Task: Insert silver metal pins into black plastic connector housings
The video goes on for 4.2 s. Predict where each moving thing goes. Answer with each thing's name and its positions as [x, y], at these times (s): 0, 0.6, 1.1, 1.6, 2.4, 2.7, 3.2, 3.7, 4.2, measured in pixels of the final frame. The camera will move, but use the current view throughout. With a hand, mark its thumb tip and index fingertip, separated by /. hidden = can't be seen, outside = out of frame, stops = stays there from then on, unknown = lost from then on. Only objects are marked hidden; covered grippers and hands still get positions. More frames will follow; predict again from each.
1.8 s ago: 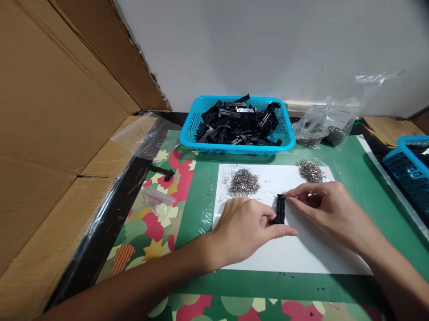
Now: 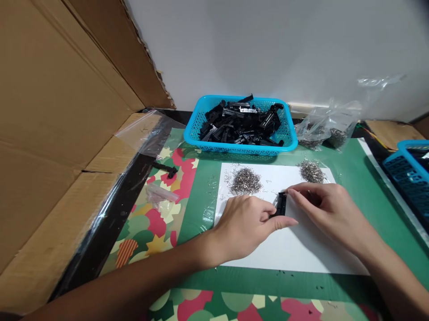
black plastic connector housing: [281, 205] [287, 212] [286, 214] [286, 213] [288, 214] [288, 215] [283, 210] [285, 200] [283, 226]
left hand: [300, 221]/[255, 225] [303, 226]/[260, 232] [306, 231]/[262, 235] [305, 231]/[266, 236] [306, 236]/[267, 236] [304, 233]/[268, 236] [298, 228]/[263, 236] [280, 210]/[271, 224] [280, 238]/[267, 237]
right hand: [289, 192]/[285, 200] [353, 156]/[325, 202] [344, 161]/[334, 208] [337, 167]/[326, 211] [334, 167]/[325, 207] [322, 171]/[323, 210] [318, 164]/[318, 203] [299, 175]/[296, 179] [286, 183]/[285, 185]

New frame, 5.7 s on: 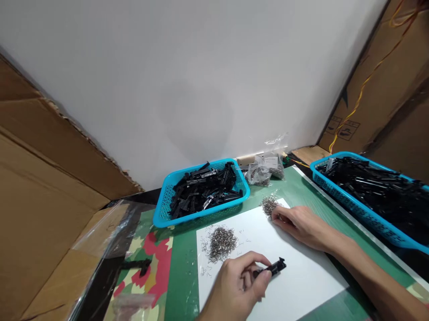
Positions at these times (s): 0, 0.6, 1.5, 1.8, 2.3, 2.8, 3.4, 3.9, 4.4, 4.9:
black plastic connector housing: [272, 268] [259, 257] [253, 238] [251, 236] [252, 240] [254, 241] [227, 230] [226, 231] [229, 234] [236, 234]
silver metal pin: hidden hidden hidden hidden hidden hidden hidden [242, 237] [244, 240] [246, 245]
left hand: [273, 270]/[271, 267] [258, 259]/[260, 252] [259, 257]/[266, 254] [259, 255]/[265, 253] [262, 260]/[261, 265] [264, 264]/[263, 265] [229, 242]/[236, 238] [231, 245]/[233, 243] [237, 248]/[241, 245] [243, 248]/[246, 253]
right hand: [275, 219]/[274, 224] [268, 214]/[270, 220] [257, 237]/[264, 250] [251, 245]/[256, 256] [254, 254]/[258, 264] [260, 255]/[265, 265] [273, 222]/[276, 225] [245, 234]/[246, 237] [250, 230]/[251, 235] [247, 247]/[248, 245]

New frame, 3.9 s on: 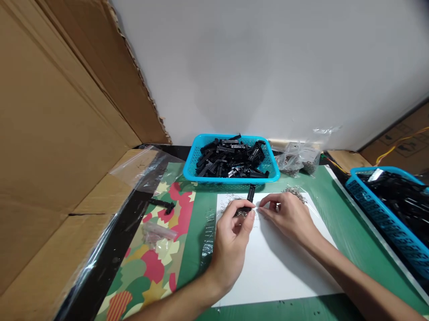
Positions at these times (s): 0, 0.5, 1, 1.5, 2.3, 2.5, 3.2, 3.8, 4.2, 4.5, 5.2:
black plastic connector housing: [249, 198] [252, 201] [258, 204] [262, 205] [255, 197] [256, 200] [258, 199] [264, 203] [270, 212] [267, 218] [286, 244]
silver metal pin: [257, 209] [262, 212] [268, 216] [270, 215] [268, 207] [265, 209] [263, 212] hidden hidden hidden hidden
left hand: [254, 211]/[253, 210] [259, 215]/[261, 214] [265, 217]/[264, 223] [265, 217]/[264, 224] [257, 210]/[257, 210] [257, 210]/[244, 192] [260, 215]/[253, 196] [264, 213]/[268, 199] [262, 211]/[271, 208] [272, 229]/[271, 213] [282, 246]/[287, 242]
right hand: [261, 208]/[260, 210] [269, 205]/[267, 210] [269, 218]/[269, 216] [270, 217]/[269, 219] [274, 207]/[269, 213] [274, 210]/[269, 214] [272, 213]/[264, 218] [270, 215]/[262, 219] [277, 215]/[268, 219] [277, 216]/[272, 221] [294, 189]/[305, 224]

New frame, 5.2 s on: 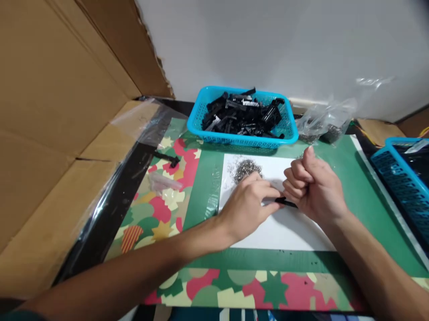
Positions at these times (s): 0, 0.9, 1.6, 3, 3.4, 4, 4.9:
left hand: [282, 205]/[287, 201] [284, 204]/[288, 206] [276, 199]/[286, 212] unknown
right hand: [313, 140]/[314, 182] [312, 144]/[311, 184] [302, 161]/[308, 199] outside outside [280, 165]/[278, 176] [272, 178]/[267, 184]

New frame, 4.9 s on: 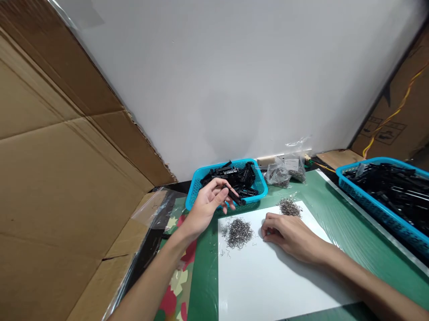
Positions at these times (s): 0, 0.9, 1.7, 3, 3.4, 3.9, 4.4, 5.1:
black plastic connector housing: [232, 196] [237, 263] [237, 276] [232, 248] [240, 250] [245, 255] [248, 260] [254, 266]
silver metal pin: hidden [256, 242] [256, 260] [262, 242] [258, 257] hidden hidden hidden
left hand: [231, 186]/[230, 189] [241, 240]/[250, 243] [253, 251]/[252, 260] [240, 242]/[248, 234] [238, 240]/[257, 276] [245, 246]/[257, 279] [245, 249]/[257, 291] [240, 247]/[254, 304]
right hand: [268, 233]/[266, 240] [260, 238]/[264, 247] [263, 254]/[259, 264] [269, 240]/[265, 244] [268, 253]/[261, 256] [269, 266]/[254, 271] [254, 274]/[256, 277] [272, 254]/[257, 268]

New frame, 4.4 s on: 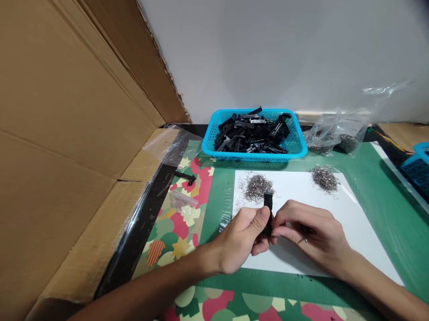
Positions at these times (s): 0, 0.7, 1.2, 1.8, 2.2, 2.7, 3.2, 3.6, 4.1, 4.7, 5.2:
black plastic connector housing: [267, 214] [275, 221] [281, 205] [285, 219] [282, 222] [282, 223] [281, 222] [268, 199] [254, 183] [261, 182] [264, 186]
left hand: [270, 203]/[271, 243] [265, 200]/[267, 253] [277, 213]/[268, 206] [274, 226]/[275, 222] [274, 226]/[275, 225] [272, 225]/[276, 228] [272, 223]/[277, 227] [263, 206]/[260, 202] [253, 191]/[255, 189] [262, 197]/[266, 200] [266, 203]/[272, 206]
right hand: [275, 229]/[275, 232] [299, 215]/[278, 224] [301, 207]/[285, 209] [334, 186]/[293, 204] [292, 179]/[277, 216] [272, 186]/[283, 224] [282, 182]/[287, 223] [364, 143]/[339, 187] [282, 190]/[280, 194] [328, 186]/[334, 193] [329, 195]/[332, 203]

